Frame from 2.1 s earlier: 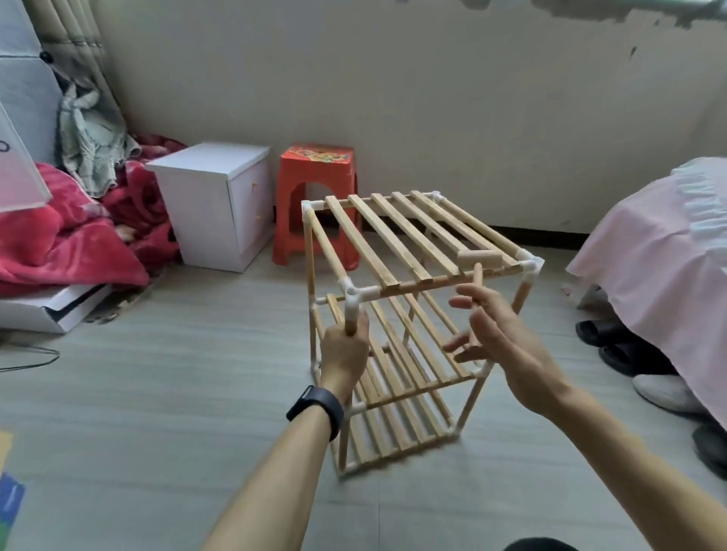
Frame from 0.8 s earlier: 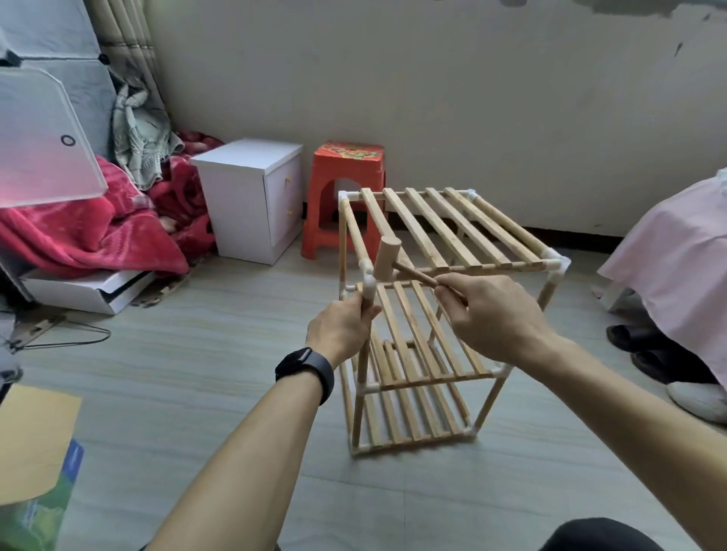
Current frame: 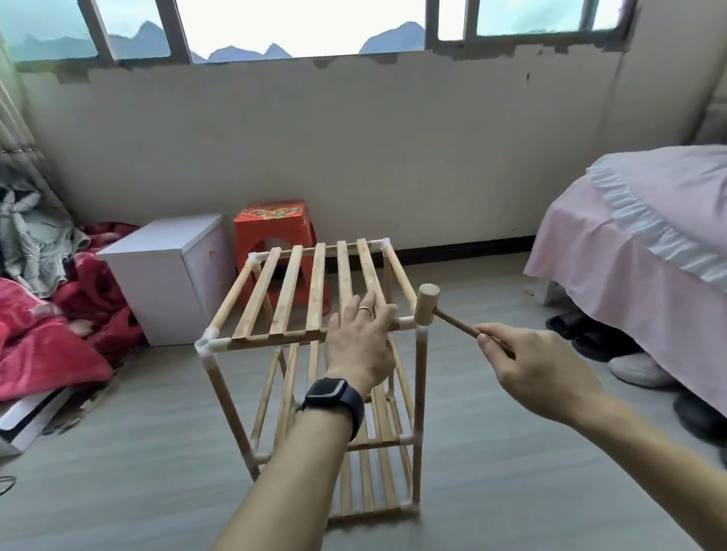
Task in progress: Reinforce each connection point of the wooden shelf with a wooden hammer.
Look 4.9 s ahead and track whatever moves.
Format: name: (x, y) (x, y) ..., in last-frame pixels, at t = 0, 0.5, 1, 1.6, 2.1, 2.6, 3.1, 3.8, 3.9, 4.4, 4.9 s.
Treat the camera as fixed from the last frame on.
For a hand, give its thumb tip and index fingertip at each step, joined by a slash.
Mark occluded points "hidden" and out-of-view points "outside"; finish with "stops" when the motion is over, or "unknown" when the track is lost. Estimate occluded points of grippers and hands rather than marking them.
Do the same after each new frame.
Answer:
wooden slatted shelf: (324, 381) (327, 379) (319, 386) (336, 404) (338, 414) (335, 421) (286, 415) (273, 419) (265, 428) (263, 422) (259, 429)
small wooden mallet: (452, 320) (466, 270) (460, 295) (459, 247) (463, 249) (474, 247) (469, 293) (443, 288) (431, 281) (379, 246) (370, 261)
left hand: (385, 333)/(397, 302) (385, 338)/(402, 320) (383, 358)/(393, 339) (417, 326)/(384, 295) (407, 338)/(389, 291) (407, 333)/(393, 297) (323, 332)/(289, 365) (358, 365)/(382, 327) (353, 376)/(371, 354) (337, 307)/(326, 292) (337, 306)/(324, 289)
right hand: (481, 334)/(468, 335) (497, 301)/(485, 297) (491, 310)/(479, 312) (436, 237)/(435, 249) (454, 242)/(453, 254) (463, 239)/(464, 254) (474, 253)/(459, 280) (441, 233)/(455, 249) (432, 212)/(453, 238) (370, 187)/(388, 212) (354, 208)/(368, 229)

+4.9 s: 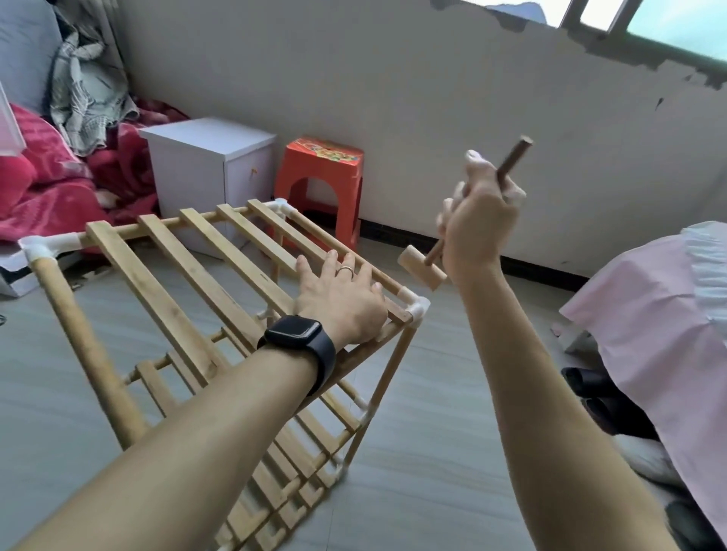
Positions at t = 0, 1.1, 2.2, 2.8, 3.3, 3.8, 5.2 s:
wooden slatted shelf: (244, 375) (244, 365) (241, 371) (265, 358) (324, 327) (324, 327) (269, 317)
small wooden mallet: (441, 244) (510, 304) (446, 320) (439, 402) (502, 485) outside hidden
left hand: (376, 279)/(366, 255) (375, 283)/(365, 273) (376, 283)/(367, 273) (397, 303)/(401, 265) (439, 360)/(449, 343) outside/(407, 541) (169, 216)/(155, 213)
right hand: (446, 173)/(456, 205) (508, 334)/(492, 331) (475, 345)/(471, 359) (454, 434)/(445, 446) (519, 516)/(508, 519) outside (370, 275)/(371, 277)

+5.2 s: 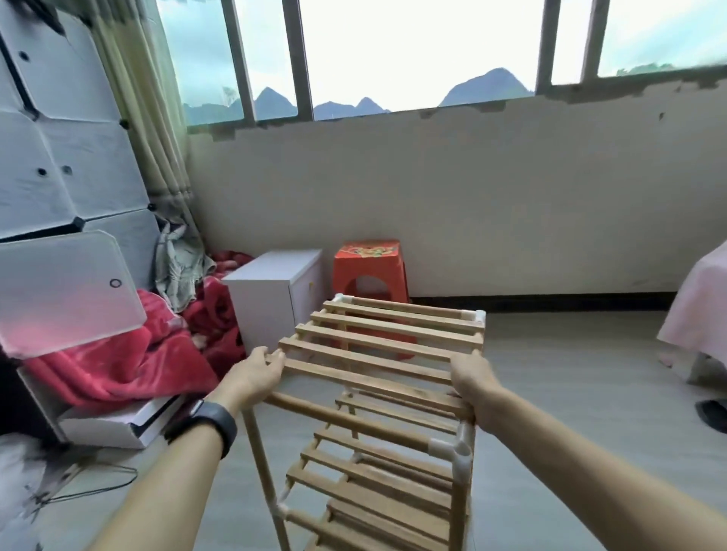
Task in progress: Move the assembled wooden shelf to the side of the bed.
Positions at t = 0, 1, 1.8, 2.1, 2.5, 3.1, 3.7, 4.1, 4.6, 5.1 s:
wooden slatted shelf: (375, 420) (457, 391) (469, 467) (467, 467) (466, 463) (462, 450) (473, 412) (474, 439) (465, 421) (466, 414)
left hand: (281, 352)/(266, 352) (360, 394)/(367, 413) (376, 527)/(387, 530) (370, 538)/outside (371, 420)/(369, 440) (384, 389)/(388, 403) (387, 403)/(387, 406) (387, 462)/(385, 461) (386, 488)/(381, 486) (369, 298)/(372, 320)
right hand: (457, 360)/(456, 360) (558, 377)/(556, 391) (620, 546)/outside outside (568, 438)/(569, 455) (532, 396)/(530, 412) (580, 421)/(572, 411) (589, 490)/(587, 467) (564, 508)/(558, 483) (542, 301)/(546, 292)

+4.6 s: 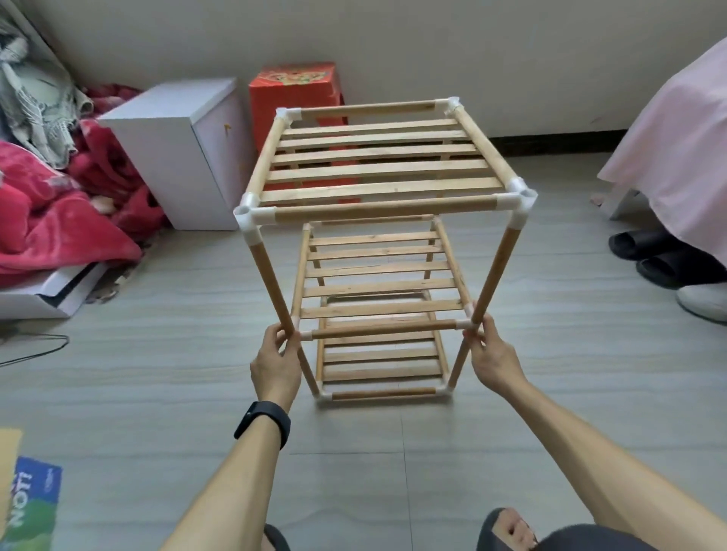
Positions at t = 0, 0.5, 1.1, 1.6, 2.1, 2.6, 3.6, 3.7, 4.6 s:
wooden slatted shelf: (383, 261) (378, 251) (381, 213) outside hidden hidden hidden hidden hidden
left hand: (297, 327)/(295, 326) (253, 112)/(266, 147) (293, 109)/(282, 116) outside unknown
right hand: (468, 328)/(468, 309) (477, 108)/(486, 101) (460, 126)/(473, 109) outside unknown

